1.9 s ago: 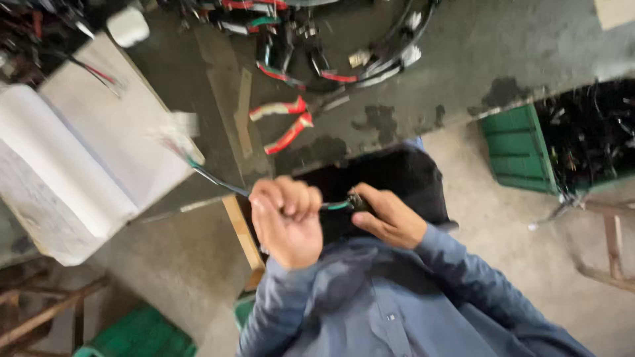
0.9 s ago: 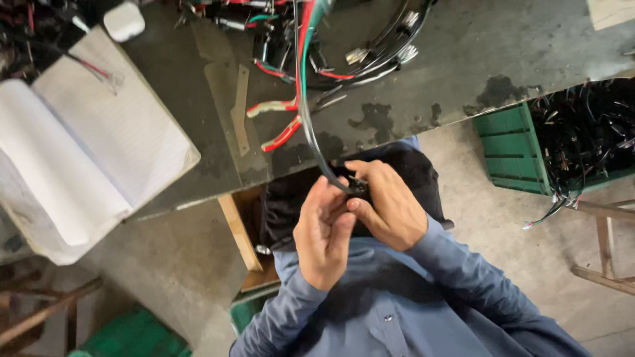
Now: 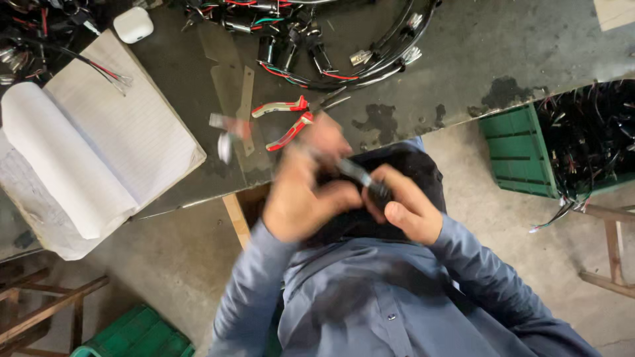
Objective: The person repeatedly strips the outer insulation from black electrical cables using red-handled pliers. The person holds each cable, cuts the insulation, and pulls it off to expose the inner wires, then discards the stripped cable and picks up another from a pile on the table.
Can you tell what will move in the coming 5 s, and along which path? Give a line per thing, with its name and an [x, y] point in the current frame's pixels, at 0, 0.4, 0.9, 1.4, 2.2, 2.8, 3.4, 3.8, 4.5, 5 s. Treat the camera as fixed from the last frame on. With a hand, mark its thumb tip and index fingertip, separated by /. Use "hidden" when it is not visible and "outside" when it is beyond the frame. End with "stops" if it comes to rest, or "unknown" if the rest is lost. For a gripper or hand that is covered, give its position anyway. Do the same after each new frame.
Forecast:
red-handled pliers: [301, 112] [319, 212] [339, 200] [341, 202] [343, 199] [321, 112] stops
black cable with key switch: [313, 154] [325, 150] [315, 146] [299, 145] [314, 150] hidden hidden hidden hidden hidden
black cable with key switch: [335, 87] [335, 87] [335, 87] [335, 87] [335, 87] [334, 96] [397, 172] [330, 162] [254, 171] [242, 172]
left hand: [349, 194]/[332, 158] [342, 231]/[337, 222] [351, 214]/[343, 203] [348, 209]/[335, 205] [354, 200]/[343, 189] [306, 103]/[312, 81] [372, 211]/[370, 198] [331, 192]/[345, 203] [333, 198]/[320, 177] [333, 204]/[315, 179]
right hand: [374, 205]/[364, 192] [364, 200]/[358, 184] [362, 196]/[355, 168] [363, 188]/[359, 167] [362, 196]/[368, 178] [409, 153]/[422, 135] [390, 183]/[378, 180] [360, 210]/[352, 195] [348, 210]/[347, 186] [349, 214]/[348, 184]

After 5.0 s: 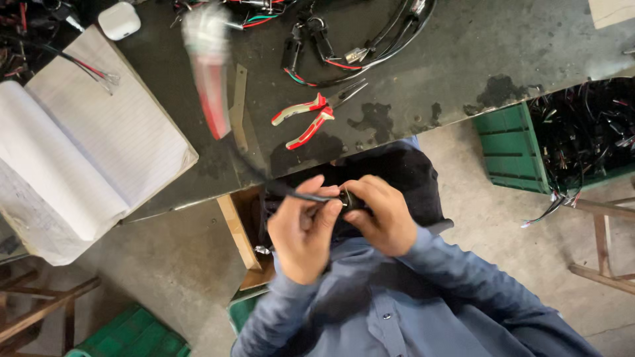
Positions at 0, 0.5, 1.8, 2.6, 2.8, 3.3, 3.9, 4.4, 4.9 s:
red-handled pliers: [320, 109] [320, 109] [320, 109] [349, 199] [347, 192] [343, 196] [346, 201] [340, 207] [348, 204]
black cable with key switch: [248, 167] [296, 153] [292, 186] [317, 154] [312, 146] [310, 132] [299, 201] [304, 142] [294, 185]
left hand: [334, 202]/[315, 176] [341, 213]/[326, 194] [354, 214]/[356, 209] [360, 204]/[353, 188] [357, 200]/[350, 188] [349, 205]/[336, 201] [355, 192]/[347, 181] [349, 217]/[338, 205] [353, 204]/[350, 183]
right hand: [349, 211]/[348, 182] [347, 221]/[346, 195] [356, 215]/[357, 213] [374, 212]/[360, 183] [369, 197]/[359, 160] [370, 182]/[367, 165] [374, 235]/[384, 218] [358, 197]/[361, 178] [374, 231]/[373, 214]

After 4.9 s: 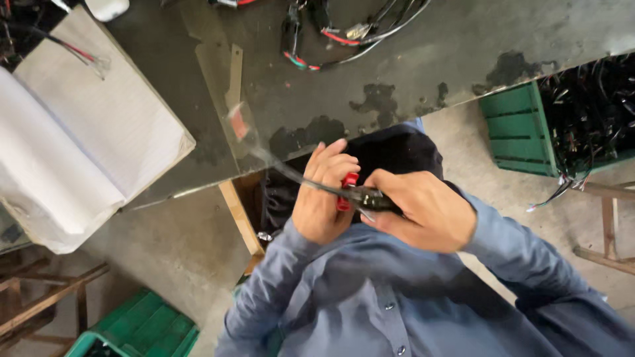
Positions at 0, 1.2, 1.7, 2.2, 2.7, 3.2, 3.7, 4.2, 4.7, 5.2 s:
red-handled pliers: [348, 192] [334, 128] [336, 76] [336, 76] [336, 76] [336, 76] [336, 76] [336, 76] [336, 76] [327, 153]
black cable with key switch: [382, 33] [382, 33] outside [404, 150] [305, 141] [297, 130] [312, 121] [291, 153] [301, 169] [374, 103]
left hand: [354, 193]/[350, 171] [345, 142]/[322, 125] outside [372, 186]/[377, 178] [312, 176]/[333, 181] [342, 178]/[337, 154] [347, 187]/[335, 164] [354, 179]/[354, 169] [364, 203]/[365, 194] [340, 163]/[330, 153]
right hand: [377, 220]/[375, 202] [475, 118]/[526, 92] [381, 190]/[390, 173] [396, 139]/[408, 113] [360, 206]/[353, 183] [363, 192]/[354, 176] [355, 200]/[351, 170] [354, 188]/[359, 173] [363, 201]/[363, 202] [385, 165]/[382, 145]

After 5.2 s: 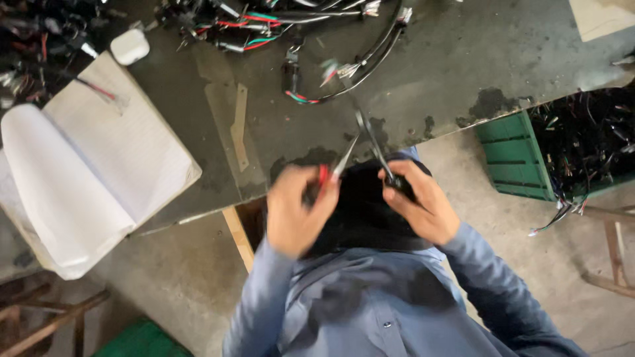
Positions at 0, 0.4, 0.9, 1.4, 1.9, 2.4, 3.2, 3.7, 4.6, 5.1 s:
red-handled pliers: [326, 178] [358, 207] [340, 213] [347, 206] [347, 214] [317, 135] [284, 117] stops
black cable with key switch: [369, 134] [320, 161] [314, 149] [316, 145] [319, 157] hidden hidden hidden hidden hidden
black cable with key switch: [360, 80] [360, 80] [360, 80] [360, 80] [360, 80] [360, 80] [285, 46] [400, 181] [286, 166] [330, 119]
left hand: [339, 188]/[330, 179] [373, 208]/[368, 191] [349, 220]/[338, 212] [363, 209]/[351, 198] [357, 216]/[347, 205] [325, 144]/[310, 113] [292, 79]/[307, 65] [366, 222]/[371, 213] [294, 203]/[318, 212] [317, 163]/[301, 128]
right hand: [381, 189]/[379, 171] [379, 217]/[363, 190] [360, 204]/[354, 184] [359, 198]/[363, 179] [363, 203]/[369, 187] [446, 159]/[462, 145] [364, 174]/[370, 151] [419, 149]/[400, 165] [369, 221]/[350, 223] [369, 200]/[362, 186]

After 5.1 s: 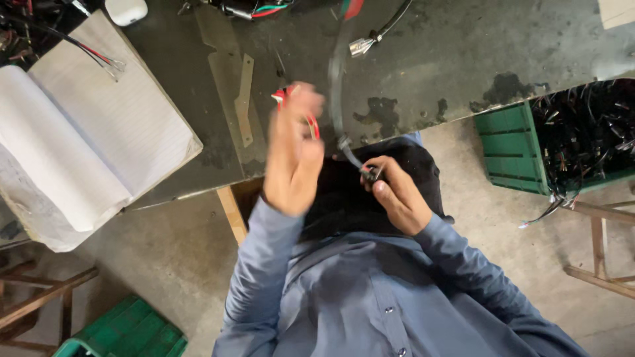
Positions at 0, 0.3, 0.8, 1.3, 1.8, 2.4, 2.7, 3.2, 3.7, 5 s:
red-handled pliers: [284, 98] [294, 101] [325, 208] [330, 193] [321, 197] [307, 165] [262, 117] stops
black cable with key switch: [336, 99] [375, 100] [347, 102] [343, 105] [359, 100] [379, 86] [348, 101] [281, 146] [287, 137] [298, 135]
left hand: [324, 145]/[308, 106] [306, 127]/[277, 90] [327, 220]/[319, 209] [315, 190]/[306, 187] [307, 204]/[298, 200] [295, 170]/[291, 158] [293, 130]/[262, 91] [286, 160]/[321, 173] [351, 184]/[337, 157] [350, 189]/[334, 166]
right hand: [373, 186]/[366, 172] [377, 178]/[376, 159] [363, 208]/[368, 178] [364, 197]/[362, 175] [358, 192]/[367, 171] [372, 169]/[375, 152] [383, 190]/[376, 169] [360, 198]/[356, 174] [364, 193]/[359, 169] [356, 200]/[354, 175]

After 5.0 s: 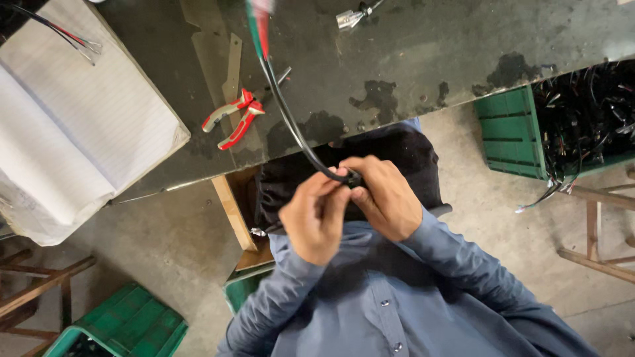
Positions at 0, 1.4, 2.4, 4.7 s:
red-handled pliers: [249, 104] [318, 191] [341, 188] [313, 83]
black cable with key switch: [291, 124] [338, 110] [309, 118] hidden
left hand: [346, 181]/[329, 158] [330, 204]/[322, 192] [350, 196]/[340, 186] [325, 102]/[292, 59]
right hand: [352, 193]/[350, 166] [384, 177]/[374, 162] [365, 175]/[359, 156] outside

